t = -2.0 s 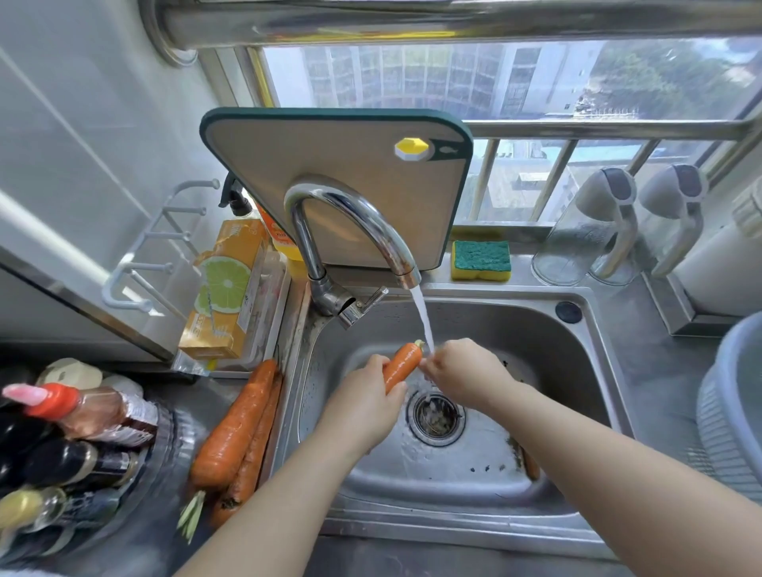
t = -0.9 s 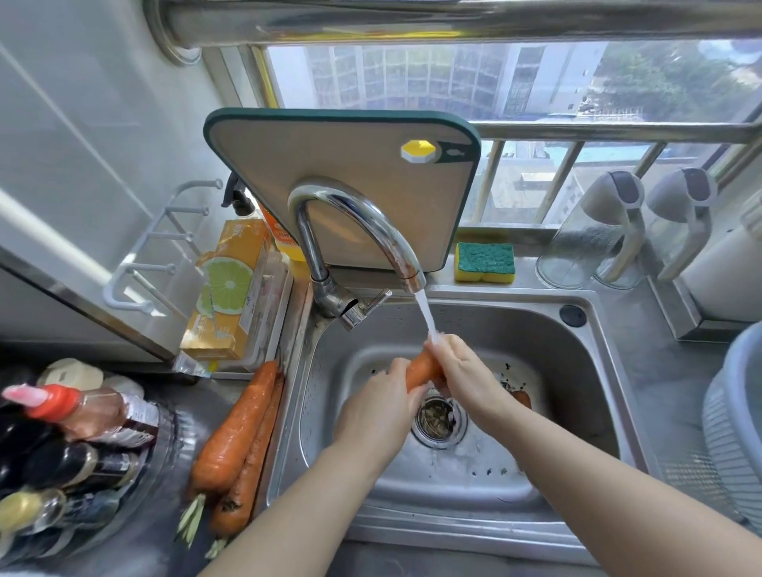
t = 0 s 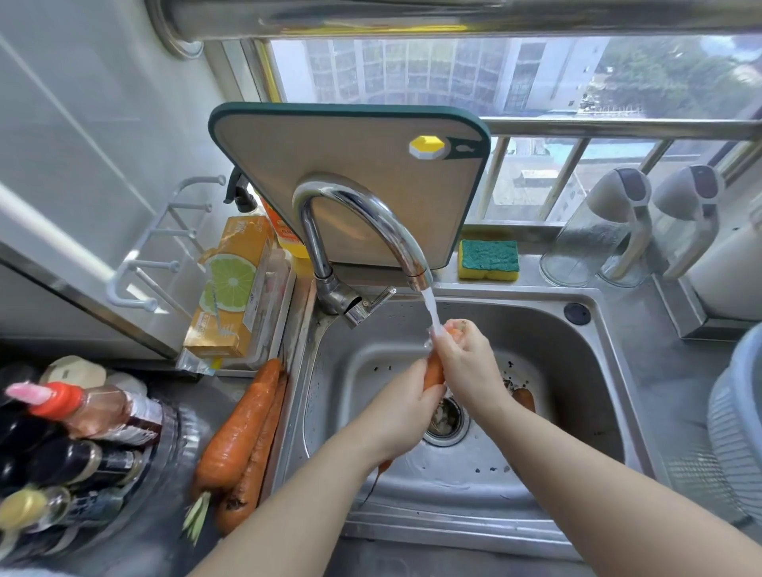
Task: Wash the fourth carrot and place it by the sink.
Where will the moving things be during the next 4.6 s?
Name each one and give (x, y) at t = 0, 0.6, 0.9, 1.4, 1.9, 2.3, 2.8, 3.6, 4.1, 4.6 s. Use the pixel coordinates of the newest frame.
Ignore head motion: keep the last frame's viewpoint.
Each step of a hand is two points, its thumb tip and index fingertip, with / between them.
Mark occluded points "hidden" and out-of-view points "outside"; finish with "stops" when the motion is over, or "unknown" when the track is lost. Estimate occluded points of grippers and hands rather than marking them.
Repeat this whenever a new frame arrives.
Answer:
slender orange carrot: (429, 381) (434, 364) (411, 370) (453, 339) (463, 361) (465, 375) (480, 379) (517, 362) (454, 351) (433, 375)
left hand: (443, 376)/(455, 358) (444, 369)/(445, 351) (430, 376)/(425, 355) (397, 335)/(400, 330) (421, 330)/(439, 337) (427, 337)/(436, 339) (416, 348)/(427, 346) (445, 332)/(456, 330) (408, 354)/(368, 346) (435, 387)/(426, 376)
right hand: (434, 324)/(434, 336) (455, 311)/(437, 328) (423, 339)/(421, 343) (480, 346)/(478, 321) (478, 349)/(496, 373) (463, 357)/(473, 397) (474, 384)/(496, 379) (541, 376)/(538, 356) (480, 360)/(484, 336) (435, 359)/(451, 324)

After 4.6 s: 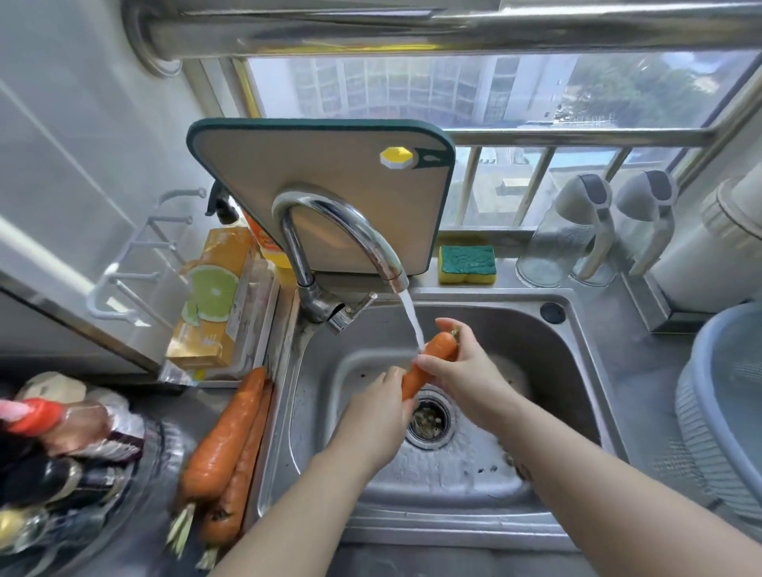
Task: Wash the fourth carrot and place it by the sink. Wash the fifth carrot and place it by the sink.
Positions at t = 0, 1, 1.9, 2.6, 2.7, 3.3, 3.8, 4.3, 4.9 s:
slender orange carrot: (416, 377) (413, 369) (287, 391) (202, 432) (203, 429) (194, 441) stops
orange carrot with a blunt end: (517, 436) (517, 436) hidden hidden hidden (509, 428) (504, 407) (459, 400) (455, 395)
left hand: (417, 388)/(409, 378) (411, 359)/(427, 367) (285, 394)/(281, 366) (184, 435)/(197, 438) (191, 426)/(204, 426) (427, 425)/(428, 407) (413, 412)/(416, 400) (419, 358)/(432, 365) (433, 361)/(436, 355)
right hand: (416, 361)/(431, 326) (427, 314)/(436, 333) (374, 376)/(372, 377) (329, 391)/(327, 397) (338, 392)/(335, 397) (498, 431)/(500, 430) (499, 410)/(492, 407) (445, 390)/(443, 383) (430, 362)/(440, 406)

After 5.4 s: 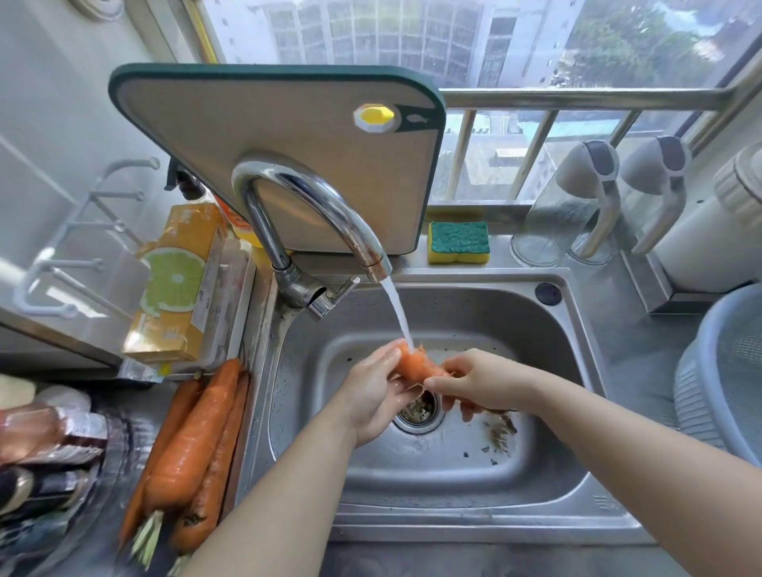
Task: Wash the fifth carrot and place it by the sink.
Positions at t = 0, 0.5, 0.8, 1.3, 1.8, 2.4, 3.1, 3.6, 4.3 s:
orange carrot with a blunt end: (441, 379) (435, 369) (433, 368) (442, 357) (460, 356) (419, 352) (397, 350) (400, 369) (412, 356)
left hand: (400, 349)/(415, 338) (408, 357)/(408, 352) (403, 348)/(411, 354) (417, 350)/(413, 333) (414, 332)/(423, 346) (398, 335)/(409, 361) (388, 333)/(401, 332) (393, 338)/(394, 370) (380, 329)/(398, 344)
right hand: (420, 382)/(439, 397) (417, 376)/(435, 371) (429, 394)/(435, 379) (434, 361)/(438, 341) (449, 355)/(451, 336) (390, 368)/(429, 356) (389, 347)/(411, 365) (387, 351)/(432, 373) (403, 363)/(413, 352)

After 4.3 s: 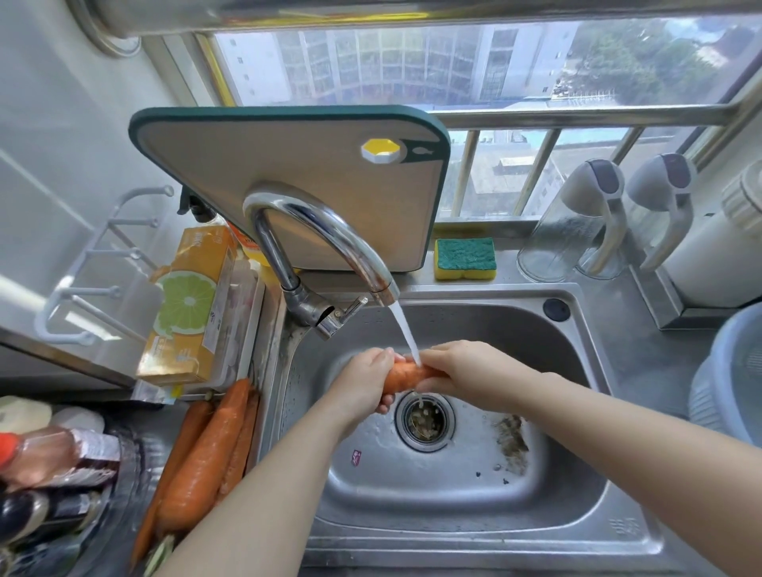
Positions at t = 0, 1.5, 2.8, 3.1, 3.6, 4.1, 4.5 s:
orange carrot with a blunt end: (420, 376) (424, 366) (446, 381) (441, 381) (429, 363) (410, 376) (392, 383)
left hand: (388, 348)/(406, 363) (390, 334)/(404, 359) (399, 342)/(420, 332) (405, 341)/(412, 337) (388, 342)/(408, 337) (386, 362)/(398, 366) (392, 377)/(400, 374)
right hand: (411, 383)/(421, 372) (406, 364)/(412, 378) (422, 344)/(446, 400) (426, 349)/(450, 398) (417, 371)/(414, 343) (399, 383)/(431, 386) (417, 357)/(412, 369)

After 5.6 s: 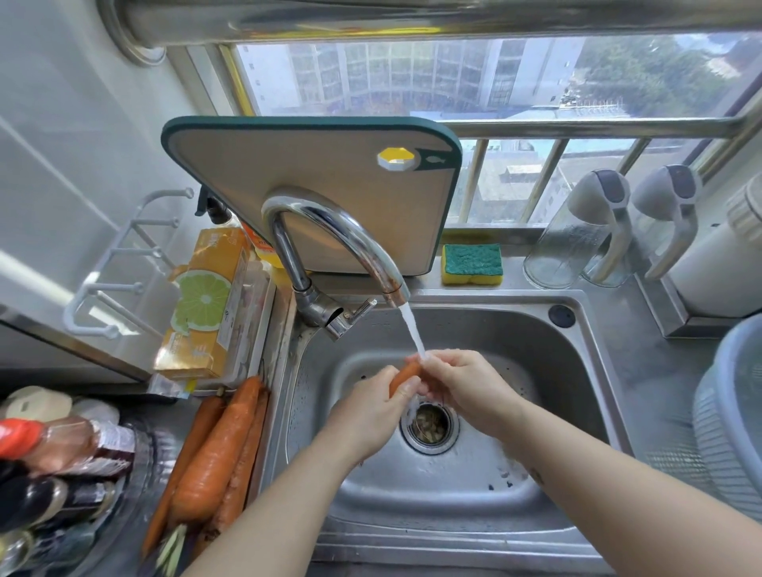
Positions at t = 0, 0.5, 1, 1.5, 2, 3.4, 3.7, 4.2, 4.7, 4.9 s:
orange carrot with a blunt end: (396, 388) (393, 417) (411, 423) (404, 424) (425, 426) (454, 366) (457, 361) (453, 356) (457, 361) (459, 360)
left hand: (419, 374)/(406, 398) (412, 353)/(427, 375) (415, 338)/(441, 373) (404, 351)/(432, 382) (414, 353)/(442, 353) (422, 372)/(429, 376) (419, 356)/(433, 351) (434, 366)/(435, 360) (428, 364)/(427, 355) (418, 367)/(424, 347)
right hand: (419, 356)/(403, 368) (421, 338)/(449, 365) (412, 350)/(400, 366) (406, 346)/(404, 375) (413, 339)/(399, 362) (445, 367)/(451, 366) (446, 362)/(446, 354) (444, 355)/(444, 349) (443, 361)/(441, 353) (449, 362)/(446, 350)

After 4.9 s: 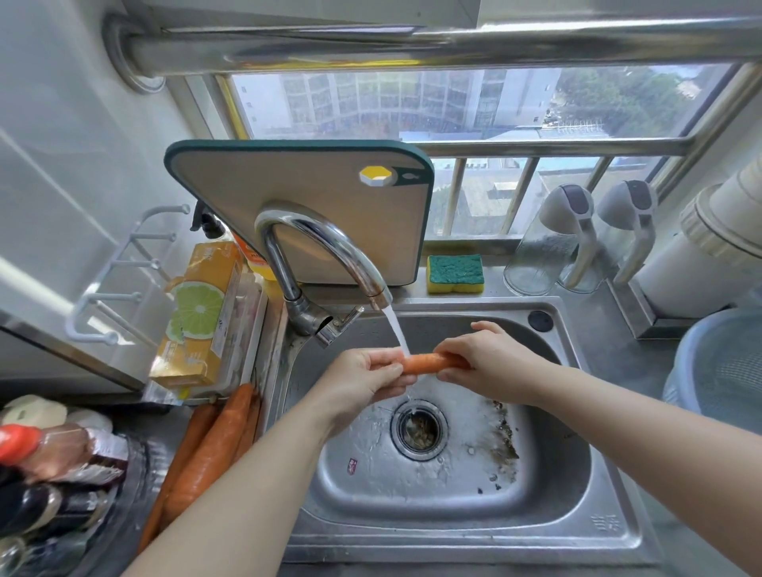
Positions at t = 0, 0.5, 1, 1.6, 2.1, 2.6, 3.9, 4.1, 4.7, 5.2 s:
left hand: (403, 369)/(409, 351) (404, 361)/(413, 357) (404, 356)/(406, 348) (405, 354)/(408, 351) (407, 358)/(408, 346) (408, 352)/(415, 350) (397, 344)/(414, 349) (405, 364)/(416, 349) (410, 365)/(418, 350) (406, 350)/(415, 348)
right hand: (433, 363)/(430, 353) (441, 372)/(439, 353) (416, 364)/(426, 355) (420, 360)/(430, 352) (426, 367)/(433, 352) (430, 370)/(435, 356) (421, 371)/(421, 360) (426, 375)/(431, 374) (425, 375)/(426, 368) (423, 372)/(421, 360)

